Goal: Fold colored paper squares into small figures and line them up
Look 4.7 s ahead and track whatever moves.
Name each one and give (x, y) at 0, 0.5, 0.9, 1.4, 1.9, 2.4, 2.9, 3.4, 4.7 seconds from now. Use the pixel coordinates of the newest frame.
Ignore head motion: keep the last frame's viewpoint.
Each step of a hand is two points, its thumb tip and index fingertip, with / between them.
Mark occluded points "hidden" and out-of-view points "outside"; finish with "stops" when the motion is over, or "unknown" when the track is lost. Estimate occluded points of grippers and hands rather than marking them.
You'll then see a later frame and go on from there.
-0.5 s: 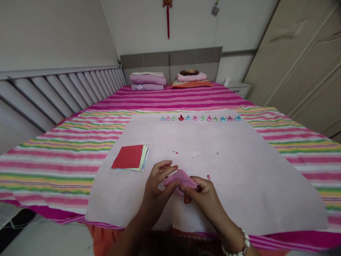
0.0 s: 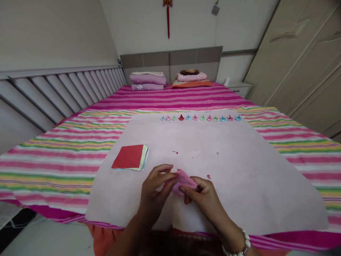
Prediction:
pink folded paper: (183, 181) (181, 181) (182, 181) (181, 181) (181, 181) (180, 180) (180, 178) (181, 178) (174, 173)
left hand: (173, 180)/(178, 176) (172, 181)/(176, 182) (173, 182)/(177, 184) (173, 181)/(175, 173) (175, 186)/(179, 183) (175, 185)/(182, 182) (178, 184)/(173, 167) (177, 180)/(177, 187) (171, 173)/(171, 175)
right hand: (180, 187)/(185, 193) (180, 187)/(185, 192) (179, 186)/(184, 191) (179, 187)/(184, 192) (181, 186)/(182, 190) (183, 185)/(183, 189) (179, 181)/(186, 189) (179, 181)/(185, 188) (184, 183)/(181, 185)

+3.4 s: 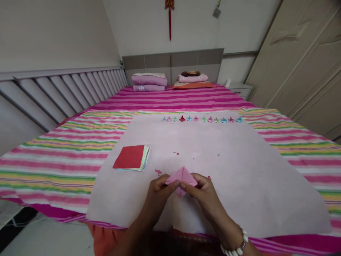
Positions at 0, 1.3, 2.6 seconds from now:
pink folded paper: (182, 179) (176, 174) (179, 184)
left hand: (179, 181)/(178, 188) (173, 174)/(172, 176) (178, 183)/(178, 187)

